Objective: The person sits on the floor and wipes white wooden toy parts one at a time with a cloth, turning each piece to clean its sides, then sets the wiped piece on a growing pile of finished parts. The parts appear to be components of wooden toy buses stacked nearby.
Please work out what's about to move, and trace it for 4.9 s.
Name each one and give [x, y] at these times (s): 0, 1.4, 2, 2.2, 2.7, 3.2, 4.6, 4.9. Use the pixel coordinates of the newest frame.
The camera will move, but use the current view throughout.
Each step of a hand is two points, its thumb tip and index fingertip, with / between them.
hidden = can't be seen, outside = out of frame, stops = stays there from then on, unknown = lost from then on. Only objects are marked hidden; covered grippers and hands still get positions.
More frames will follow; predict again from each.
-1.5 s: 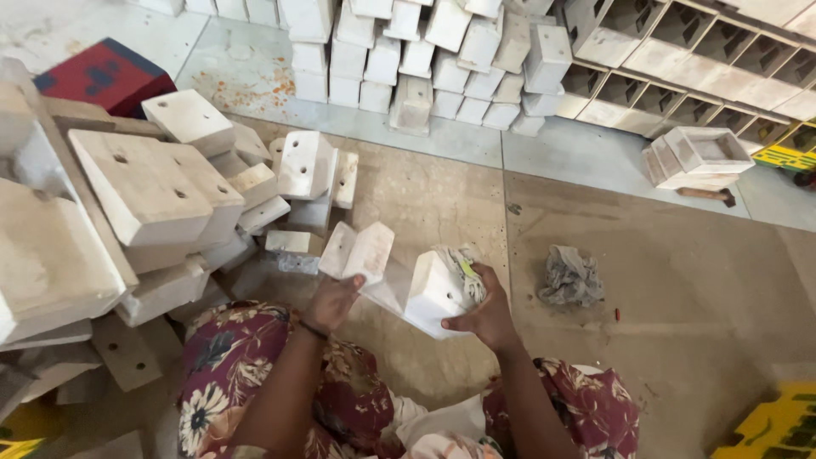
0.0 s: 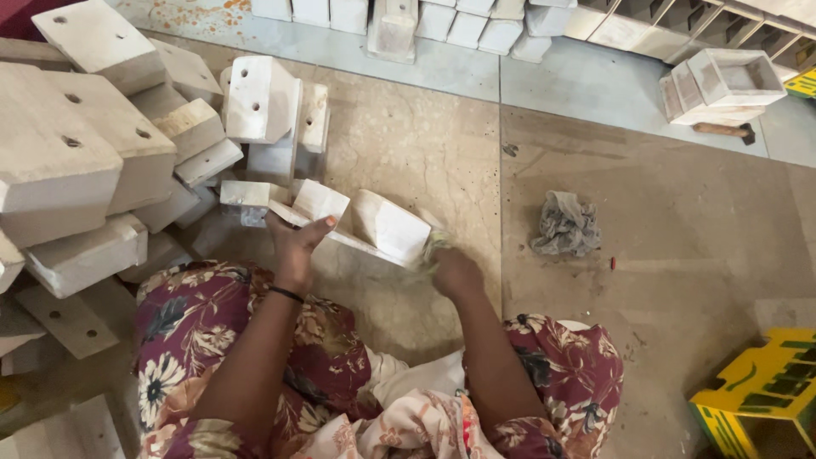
white wooden toy part with two blocks: [354, 229] [359, 228] [356, 224] [355, 224] [363, 235] [372, 245] [398, 249] [414, 253]
small off-white wiping cloth with green marks: [435, 245] [398, 253] [409, 266] [429, 261] [435, 259] [406, 267] hidden [463, 235]
left hand: [333, 217]/[288, 193] [356, 230]/[314, 197] [345, 222]/[306, 190] [336, 221]/[295, 188] [342, 259]/[332, 191] [362, 283]/[362, 200] [403, 257]/[390, 193] [418, 279]/[399, 207]
right hand: [435, 270]/[430, 257] [423, 270]/[400, 260] [416, 280]/[404, 265] [440, 273]/[427, 261] [433, 257]/[432, 231] [400, 269]/[396, 246] [398, 246]/[403, 228] [454, 203]/[469, 192]

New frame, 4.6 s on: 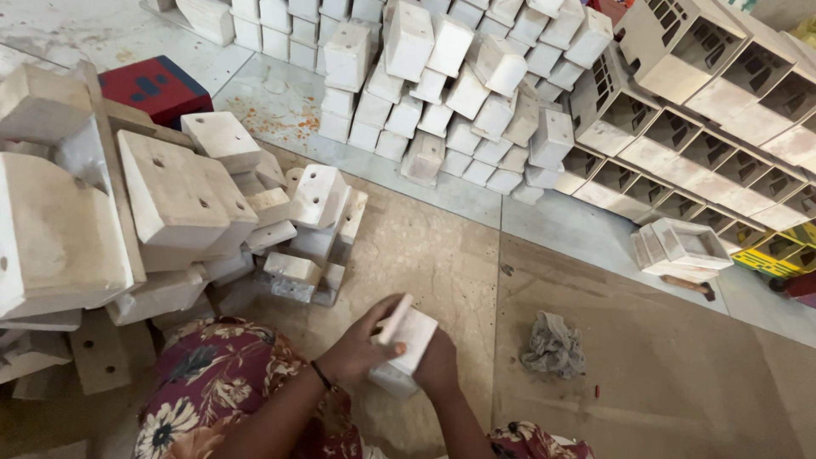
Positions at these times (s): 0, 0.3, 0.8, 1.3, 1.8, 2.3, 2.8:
white wooden toy part with two blocks: [403, 344] [417, 351] [400, 352] [416, 348] [391, 359] [399, 359] [400, 355]
small off-white wiping cloth with green marks: hidden [459, 344] [420, 327] [469, 314] [412, 336] [431, 328] [428, 338]
left hand: [408, 352]/[403, 292] [418, 377]/[409, 305] [409, 384]/[405, 313] [408, 339]/[410, 320] [398, 339]/[409, 316] [408, 333]/[412, 318] [420, 329]/[392, 326]
right hand: [399, 343]/[406, 327] [455, 312]/[468, 304] [411, 346]/[418, 325] [457, 316]/[472, 303] [400, 354]/[413, 335] [415, 340]/[434, 324] [417, 341]/[436, 330]

